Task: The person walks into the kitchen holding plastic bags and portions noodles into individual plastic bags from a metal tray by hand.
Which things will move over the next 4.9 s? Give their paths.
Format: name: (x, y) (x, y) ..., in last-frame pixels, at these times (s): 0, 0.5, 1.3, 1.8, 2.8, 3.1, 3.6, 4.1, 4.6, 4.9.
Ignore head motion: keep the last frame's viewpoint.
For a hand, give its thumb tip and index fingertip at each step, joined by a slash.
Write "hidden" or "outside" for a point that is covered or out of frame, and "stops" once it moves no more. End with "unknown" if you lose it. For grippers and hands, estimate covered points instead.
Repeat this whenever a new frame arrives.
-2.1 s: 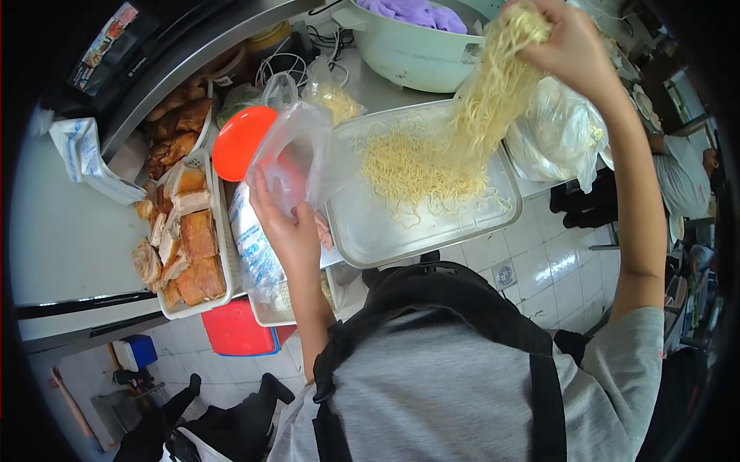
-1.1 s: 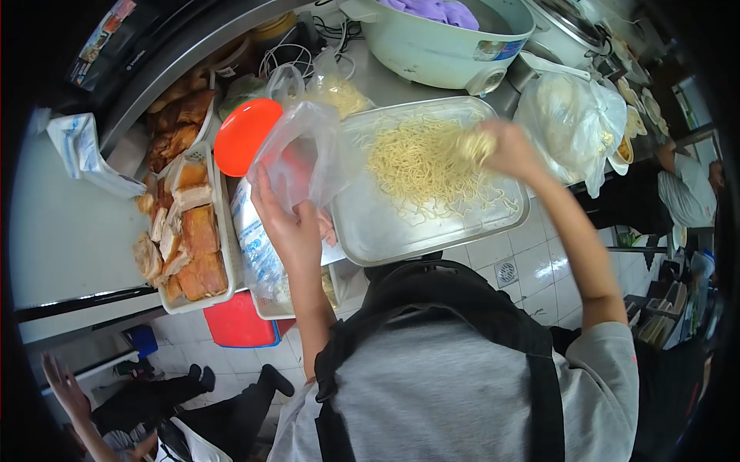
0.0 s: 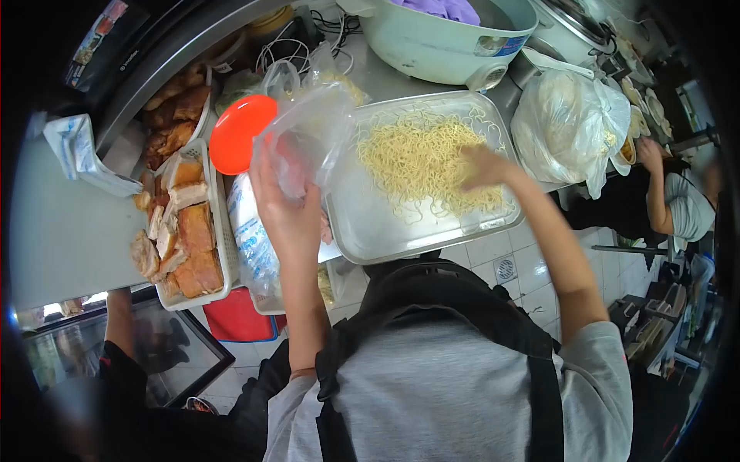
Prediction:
clear plastic bag: (303, 139) (372, 136) (413, 149) (397, 177) (285, 166) (195, 136) (203, 139) (204, 127) stops
handful of yellow noodles: (468, 179) (470, 171) (412, 150) (388, 175) (318, 186) (227, 146) stops
small bunch of yellow noodles: hidden hidden hidden hidden hidden hidden hidden (433, 185) (500, 71) (527, 23)
left hand: (307, 182)/(269, 140) (384, 165)/(399, 121) (413, 193)/(407, 133) (381, 198)/(348, 148) (257, 185)/(230, 107) (162, 147)/(150, 87) (180, 138)/(168, 99) (163, 113)/(147, 92) (359, 105)/(315, 42) (471, 155)/(453, 112)
right hand: (471, 188)/(462, 149) (477, 172)/(470, 155) (407, 167)/(404, 159) (418, 190)/(424, 148) (348, 92)/(326, 105) (233, 71)/(216, 73) (240, 97)/(235, 77) (433, 187)/(425, 180) (520, 28)/(508, 22) unknown

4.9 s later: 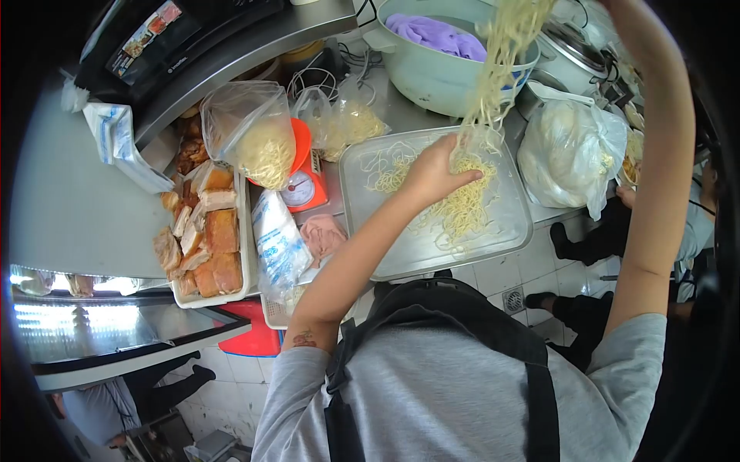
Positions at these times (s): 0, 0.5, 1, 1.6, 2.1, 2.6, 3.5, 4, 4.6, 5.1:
clear plastic bag: (251, 133) (251, 133) (251, 136) (252, 139) (241, 142) (233, 144) (282, 102) (389, 104) stops
handful of yellow noodles: (266, 152) (266, 152) (266, 152) (266, 152) (266, 152) (266, 152) (300, 116) (394, 109) stops
small bunch of yellow noodles: (503, 58) (507, 22) (322, 38) (187, 110) hidden hidden hidden hidden hidden hidden
left hand: (475, 175)/(461, 138) (412, 202)/(409, 186) unknown

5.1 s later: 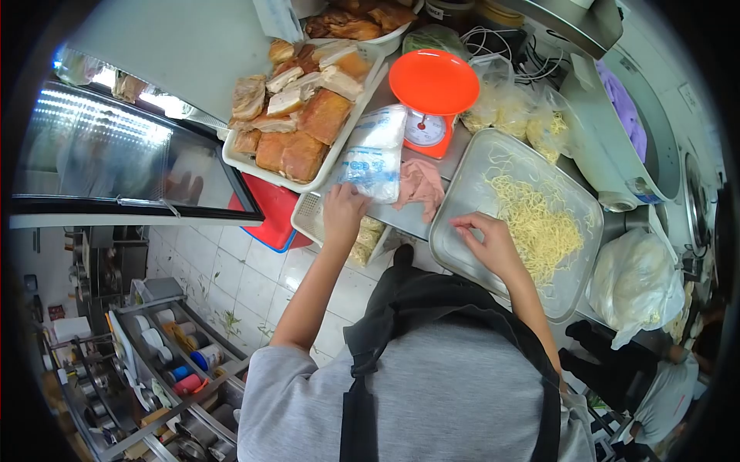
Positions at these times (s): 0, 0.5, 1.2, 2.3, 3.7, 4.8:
clear plastic bag: hidden hidden hidden (351, 191) (498, 230) (419, 152)
blue-printed pack of plastic bags: (372, 156) (372, 148) (368, 149) (369, 155) (378, 170) (378, 170)
left hand: (363, 207)/(365, 194) (366, 190)/(369, 172) (353, 189)/(355, 162) (358, 199)/(341, 200) (498, 250)/(481, 245) (405, 199)/(404, 166)
right hand: (463, 233)/(455, 222) (427, 239)/(419, 232) (399, 242)/(392, 237) (360, 219)/(359, 209) (515, 250)/(521, 249) (571, 191)/(573, 186)

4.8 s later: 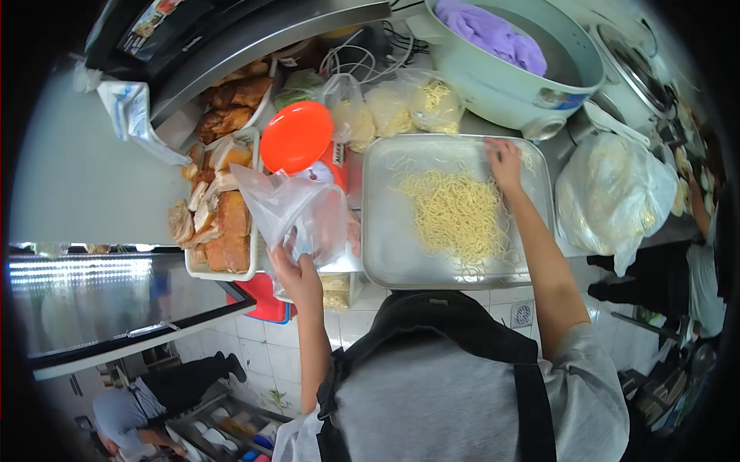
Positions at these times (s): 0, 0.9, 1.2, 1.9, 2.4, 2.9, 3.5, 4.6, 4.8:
clear plastic bag: (295, 214) (414, 134) (462, 135) (446, 200) (453, 200) (458, 193) (455, 195) (411, 148) (302, 121)
pile of yellow noodles: (456, 214) (475, 236) (479, 215) (447, 200) (449, 195) (454, 192) (450, 191) (413, 172) (312, 147)
left hand: (303, 257)/(288, 233) (408, 195)/(413, 170) (460, 193)/(475, 175) (438, 218)/(423, 170) (433, 209)/(414, 162) (442, 209)/(427, 157) (434, 213)/(422, 159) (333, 176)/(354, 98) (217, 148)/(237, 79)
right hand: (487, 148)/(488, 141) (484, 241)/(479, 215) (483, 208)/(479, 199) (457, 203)/(459, 168) (483, 217)/(491, 206) (479, 126)/(474, 117) unknown

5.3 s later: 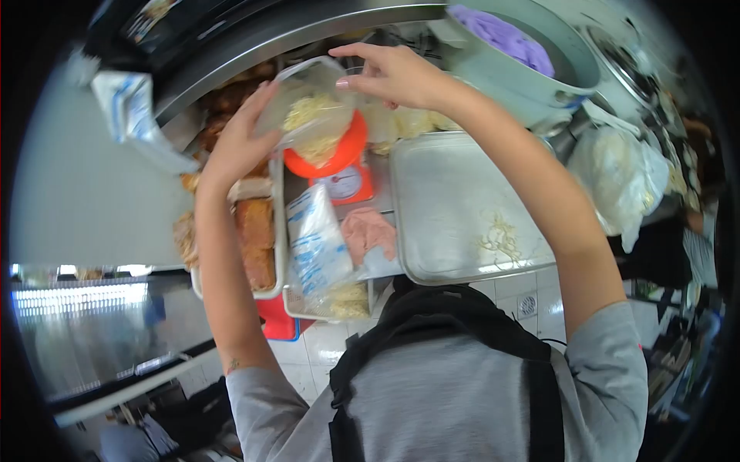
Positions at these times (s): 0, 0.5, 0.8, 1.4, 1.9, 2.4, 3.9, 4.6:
loose noodle scraps: (499, 239) (499, 239) (499, 239) (499, 239) (514, 226) (505, 234) (273, 65) hidden
left hand: (273, 133)/(276, 85) (436, 255)/(427, 215) (467, 213)/(455, 179) (479, 246)/(475, 202) (519, 232)/(517, 206) (498, 235)/(504, 216) (296, 137)/(267, 98) (281, 128)/(251, 92)
right hand: (356, 88)/(346, 72) (518, 154)/(530, 141) (485, 224)/(477, 211) (510, 184)/(503, 167) (525, 249)/(524, 226) (509, 214)/(503, 194) (264, 50)/(277, 57) (304, 81)/(336, 86)

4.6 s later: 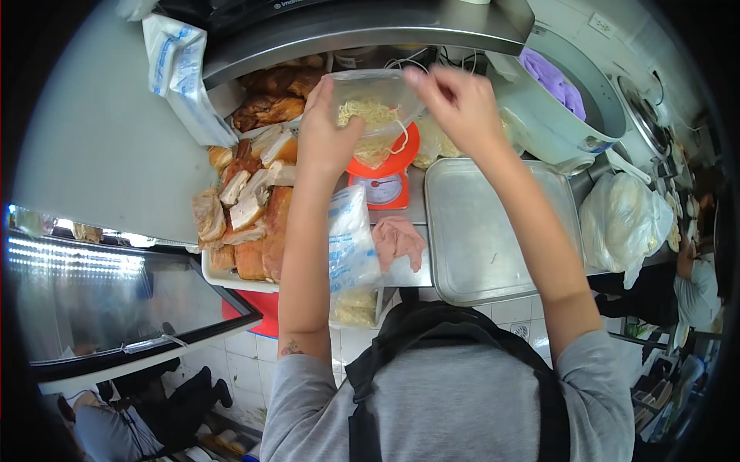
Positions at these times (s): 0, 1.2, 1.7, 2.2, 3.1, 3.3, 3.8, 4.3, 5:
clear plastic bag: (373, 115) (373, 131) stops
large white plastic bag of noodle packs: (624, 223) (624, 223) (624, 223) (624, 223) (642, 204) (642, 204) (642, 214) (641, 208) (644, 201)
clear pack of yellow noodles: hidden hidden hidden hidden (676, 249) (681, 256) (650, 256) (647, 247) (647, 247)
left hand: (351, 120)/(326, 76) (98, 360)/(101, 361) unknown
right hand: (407, 80)/(425, 94) (411, 271)/(401, 257) unknown

